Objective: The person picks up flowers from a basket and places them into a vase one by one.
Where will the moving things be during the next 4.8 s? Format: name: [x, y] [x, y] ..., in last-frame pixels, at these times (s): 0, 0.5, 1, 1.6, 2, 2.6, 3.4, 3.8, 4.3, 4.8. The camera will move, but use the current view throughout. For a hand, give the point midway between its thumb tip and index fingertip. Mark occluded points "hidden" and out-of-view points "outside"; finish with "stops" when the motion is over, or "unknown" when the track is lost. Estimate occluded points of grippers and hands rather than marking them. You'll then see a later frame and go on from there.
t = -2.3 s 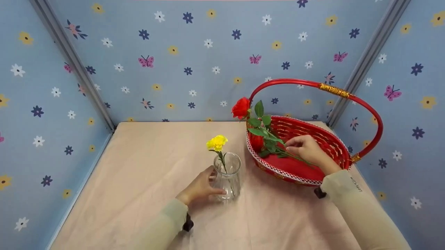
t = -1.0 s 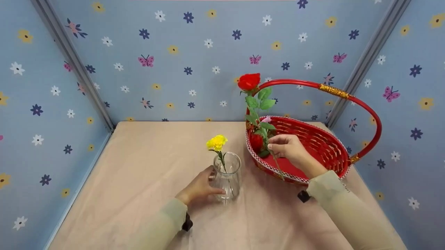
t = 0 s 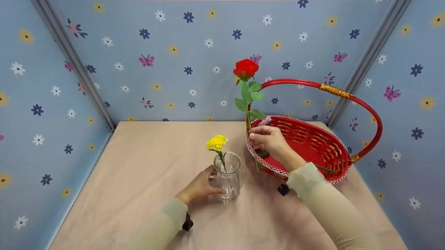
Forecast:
red rose with leafy stem: [248, 108] [248, 102] [244, 101] [238, 109] [234, 117] [227, 126] [221, 137] stops
right hand: [244, 131] [239, 125] [234, 123] [230, 131] [227, 140] [223, 148] [227, 153] [236, 149] [245, 145] [255, 144]

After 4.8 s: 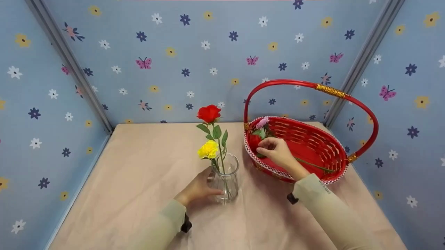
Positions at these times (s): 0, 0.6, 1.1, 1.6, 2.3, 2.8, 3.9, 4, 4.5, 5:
red rose with leafy stem: [259, 146] [259, 146] [259, 146] [259, 146] [259, 146] [259, 146] [259, 146] [259, 146] [272, 150] [271, 147]
right hand: [252, 145] [264, 147] [272, 147] [279, 149] [289, 151] [294, 155] [297, 159] stops

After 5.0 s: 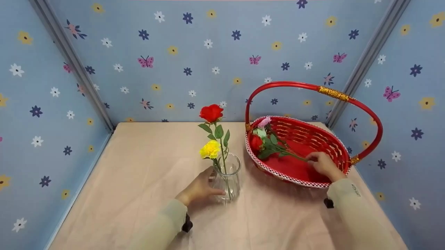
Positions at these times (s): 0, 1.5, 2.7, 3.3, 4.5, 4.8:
red rose with leafy stem: [277, 149] [280, 144] [274, 138] [271, 130] [263, 121] [261, 116]
right hand: [302, 158] [306, 150] [293, 147] [284, 146] [266, 146] [263, 143]

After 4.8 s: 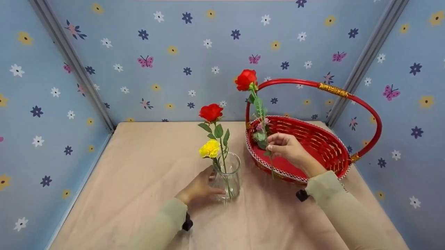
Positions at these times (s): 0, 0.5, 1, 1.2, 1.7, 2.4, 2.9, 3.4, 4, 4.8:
red rose with leafy stem: [261, 115] [256, 114] [255, 111] [254, 109] [253, 102] [248, 109] [243, 116] [237, 121] [233, 130] [234, 140]
right hand: [262, 142] [256, 139] [253, 138] [251, 137] [244, 130] [237, 136] [232, 140] [228, 148] [226, 154] [238, 152]

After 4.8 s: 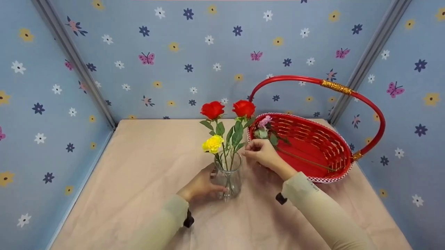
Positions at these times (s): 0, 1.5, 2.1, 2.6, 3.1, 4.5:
right hand: [239, 149] [263, 147] [274, 147] [283, 146] [290, 145] [300, 150]

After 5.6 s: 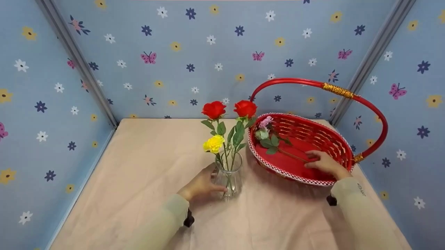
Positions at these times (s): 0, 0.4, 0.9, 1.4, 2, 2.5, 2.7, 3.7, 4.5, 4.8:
pale green rose with stem: [280, 149] [280, 149] [280, 148] [285, 143] [286, 136] [284, 133] [283, 131] [280, 121] [272, 119] [271, 119]
right hand: [299, 156] [299, 157] [299, 157] [303, 153] [303, 147] [301, 144] [302, 144] [292, 138] [278, 142] [273, 144]

